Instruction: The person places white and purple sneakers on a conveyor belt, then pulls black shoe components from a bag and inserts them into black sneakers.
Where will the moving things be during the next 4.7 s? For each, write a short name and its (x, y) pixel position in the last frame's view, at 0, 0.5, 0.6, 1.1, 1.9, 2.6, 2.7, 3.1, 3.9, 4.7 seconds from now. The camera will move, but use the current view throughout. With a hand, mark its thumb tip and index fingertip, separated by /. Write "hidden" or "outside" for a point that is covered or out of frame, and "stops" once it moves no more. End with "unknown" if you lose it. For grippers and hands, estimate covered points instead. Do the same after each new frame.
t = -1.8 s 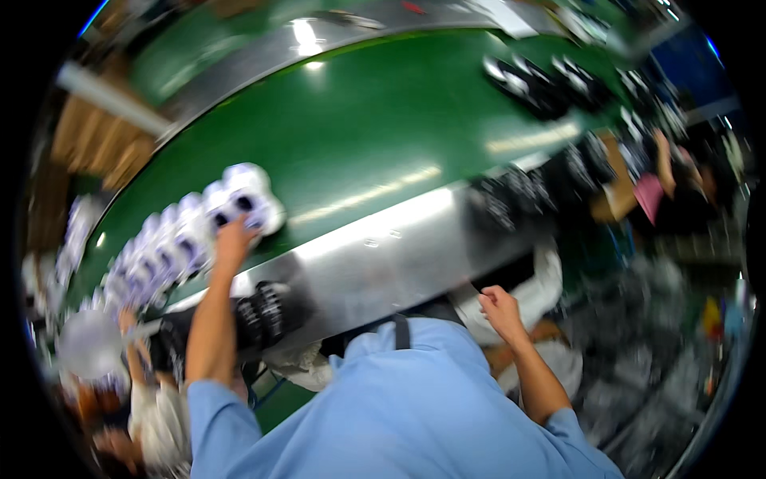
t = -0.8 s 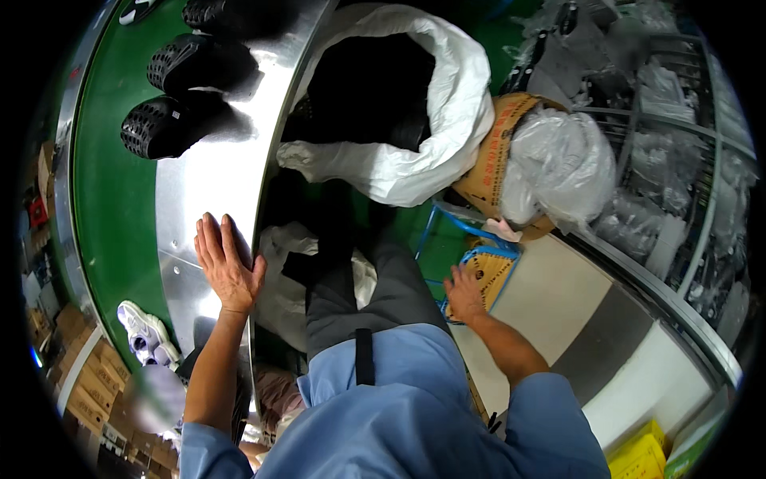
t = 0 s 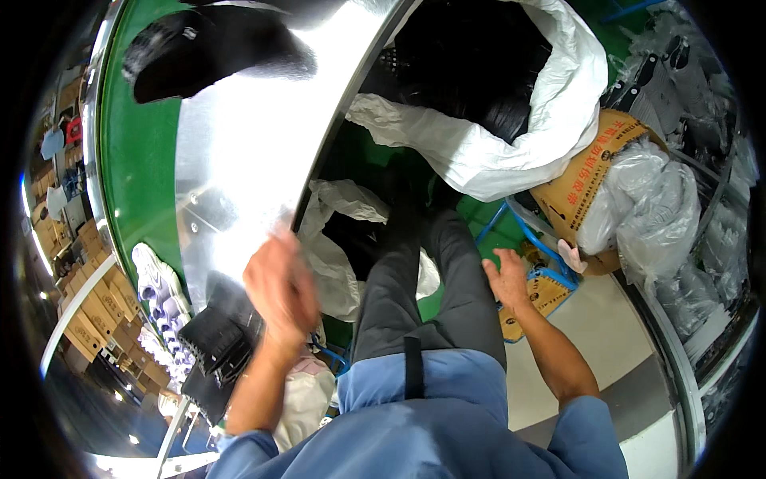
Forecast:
white woven sack: (353, 249) (342, 238) (336, 242) (345, 240) (347, 241) (367, 264) (363, 293) (365, 281) (330, 360) (350, 299)
left hand: (305, 263)/(292, 238) (371, 224)/(372, 234) (363, 218)/(365, 228) (361, 218)/(362, 223) (347, 198)/(354, 195) (423, 213)/(418, 215) (420, 218)/(415, 215) (404, 285)/(406, 275) (364, 391)/(360, 385) (323, 339)/(314, 340)
right hand: (486, 265)/(496, 251) (454, 280)/(461, 260) (456, 283)/(460, 262) (473, 285)/(475, 266) (473, 280)/(473, 262) (423, 252)/(426, 231) (421, 246)/(421, 238) (418, 245)/(417, 234) (346, 396)/(337, 386) (520, 292)/(519, 270)

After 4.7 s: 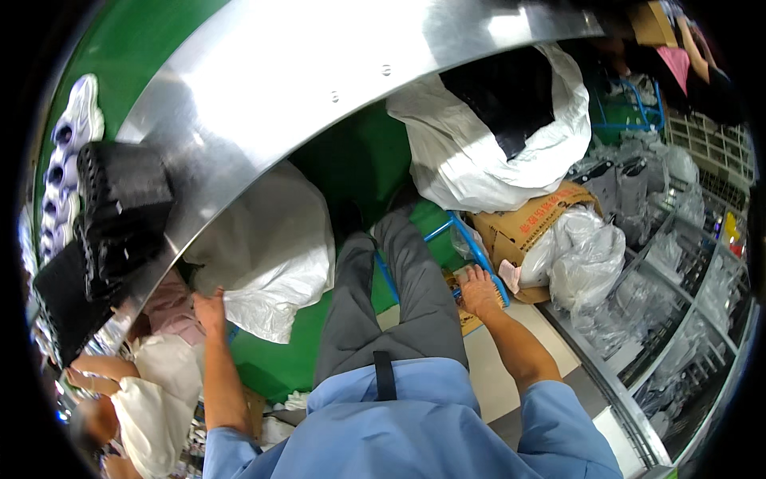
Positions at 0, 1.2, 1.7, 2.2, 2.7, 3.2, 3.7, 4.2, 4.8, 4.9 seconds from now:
white woven sack: (263, 254) (251, 239) stops
blue stool with cardboard seat: (472, 295) (436, 305) (430, 297) (431, 270) (438, 266) (454, 236) hidden hidden hidden hidden
left hand: (218, 288)/(204, 287) (331, 111)/(374, 41) (337, 119)/(375, 46) (347, 123)/(379, 53) (348, 139)/(366, 75) (365, 142)/(382, 92) (385, 131)/(398, 81) (389, 124)/(397, 63) stops
right hand: (458, 296)/(461, 276) (398, 295)/(400, 293) (393, 293)/(400, 289) (392, 258)/(394, 256) (399, 256)/(399, 251) (416, 243)/(419, 236) (434, 203)/(430, 211) (445, 169)/(439, 174) (438, 164)/(434, 164) (463, 146)/(460, 146)

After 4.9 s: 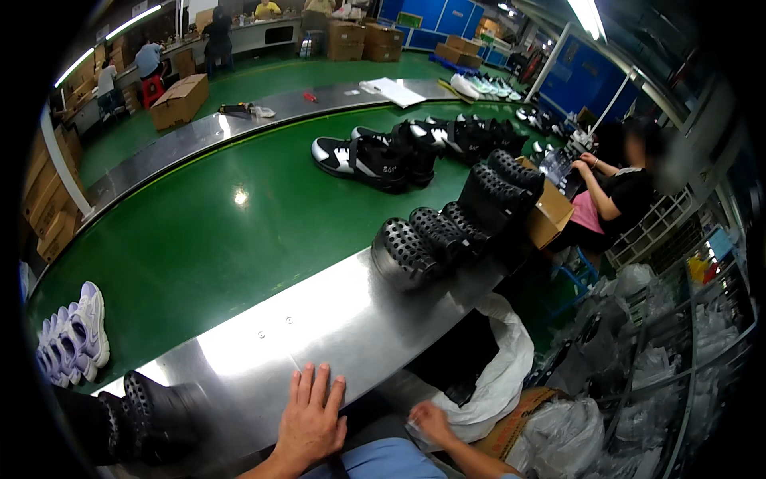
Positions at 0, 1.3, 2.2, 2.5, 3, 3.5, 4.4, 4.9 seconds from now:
stack of black perforated shoe inserts: hidden hidden (420, 418) (375, 445) (389, 462) (396, 459) (395, 445) (395, 444)
stack of black perforated shoe inserts: hidden hidden hidden hidden (452, 394) (474, 385) (430, 427) (429, 428)
left hand: (342, 421)/(341, 381) (322, 414)/(333, 373) (426, 423)/(406, 384) (370, 426)/(362, 416) (393, 430)/(397, 430) (415, 418)/(413, 421) (423, 416)/(417, 411) (424, 417)/(418, 412)
right hand: (417, 408)/(415, 408) (421, 369)/(433, 355) (444, 429)/(421, 413) (419, 439)/(414, 422) (452, 379)/(465, 378) (490, 382)/(487, 362) (447, 337)/(455, 324) (439, 337)/(442, 333)

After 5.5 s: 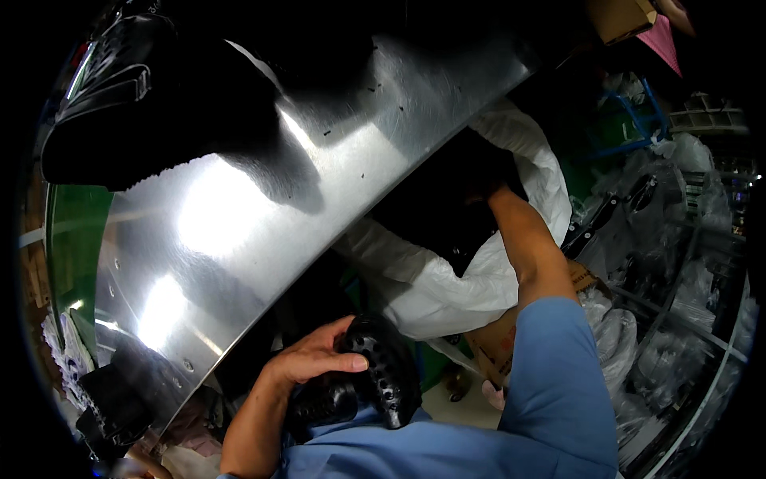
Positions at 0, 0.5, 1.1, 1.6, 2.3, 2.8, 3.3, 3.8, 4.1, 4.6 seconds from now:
stack of black perforated shoe inserts: (324, 400) (325, 399) (325, 397) (368, 350) hidden hidden hidden hidden hidden hidden
stack of black perforated shoe inserts: (384, 370) (384, 368) (383, 369) (418, 294) (424, 256) (397, 265) (447, 316) (228, 423) (139, 448) (109, 419)
stack of black perforated shoe inserts: hidden hidden hidden hidden (499, 243) (481, 256) hidden hidden hidden hidden
left hand: (369, 365)/(379, 328) (367, 363)/(377, 328) (367, 365)/(379, 330) (401, 269)/(402, 303) (396, 197)/(419, 214) (359, 204)/(385, 217) (395, 346)/(372, 290) (203, 460)/(165, 403) (168, 470)/(131, 478) (116, 425)/(111, 435)
right hand: (464, 194)/(456, 166) (475, 216)/(478, 197) (465, 231)/(471, 216) (456, 206)/(469, 177) (510, 225)/(502, 213) (475, 266)/(509, 232) (426, 360)/(488, 319) (167, 431)/(147, 371) unknown

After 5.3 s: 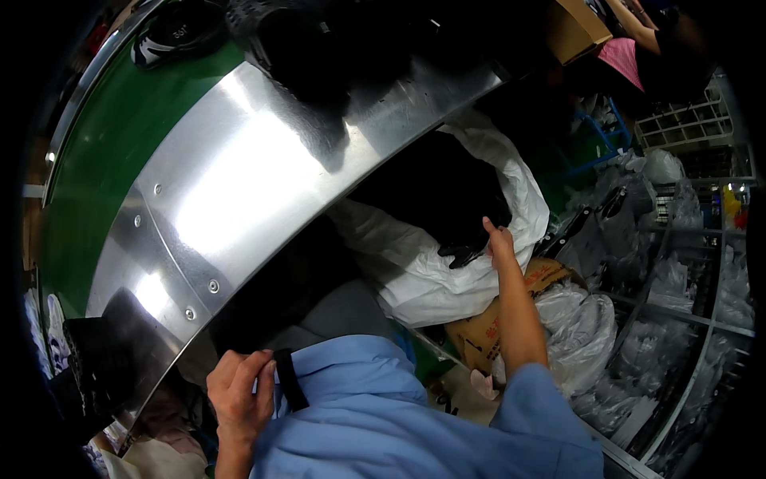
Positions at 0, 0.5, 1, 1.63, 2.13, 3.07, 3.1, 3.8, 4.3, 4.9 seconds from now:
stack of black perforated shoe inserts: (467, 248) (459, 255) (309, 334) (73, 403) (78, 383) hidden hidden hidden hidden hidden
left hand: (265, 361)/(264, 355) (280, 362)/(279, 355) (314, 383)/(261, 350) unknown
right hand: (482, 220)/(491, 227) (464, 243)/(477, 234) (344, 303)/(351, 262) (166, 403)/(163, 382) (280, 372)/(268, 352) (465, 209)/(472, 201) (466, 204)/(471, 195) (494, 154)/(499, 144) (464, 144)/(470, 128) (470, 156)/(473, 141)

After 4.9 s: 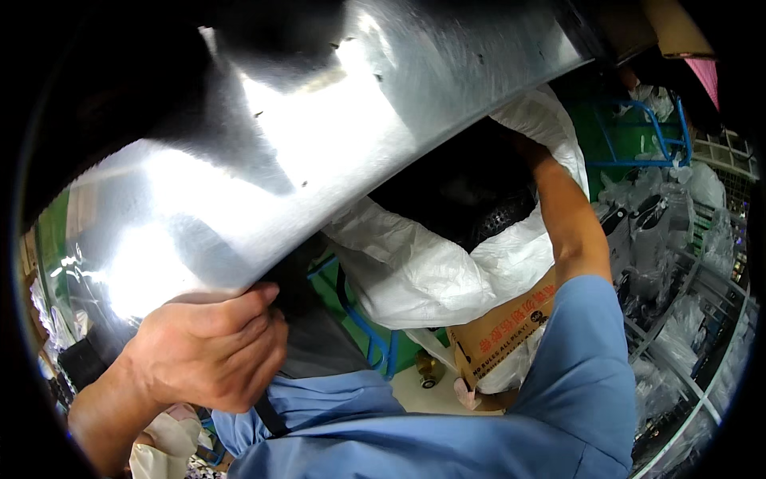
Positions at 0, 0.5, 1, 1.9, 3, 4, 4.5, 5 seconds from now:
black sneaker with white trim: hidden hidden hidden (55, 117) (55, 117) (52, 137) hidden (69, 364)
black sneaker with white trim: hidden hidden hidden hidden hidden hidden (37, 266) (70, 285)
left hand: (252, 330)/(260, 319) (260, 321)/(273, 308) (274, 334)/(284, 312) (160, 463)/(178, 257) (174, 305)/(156, 278) unknown
right hand: (501, 129)/(507, 109) (503, 133)/(509, 112) (502, 134)/(506, 110) outside/(510, 455) unknown

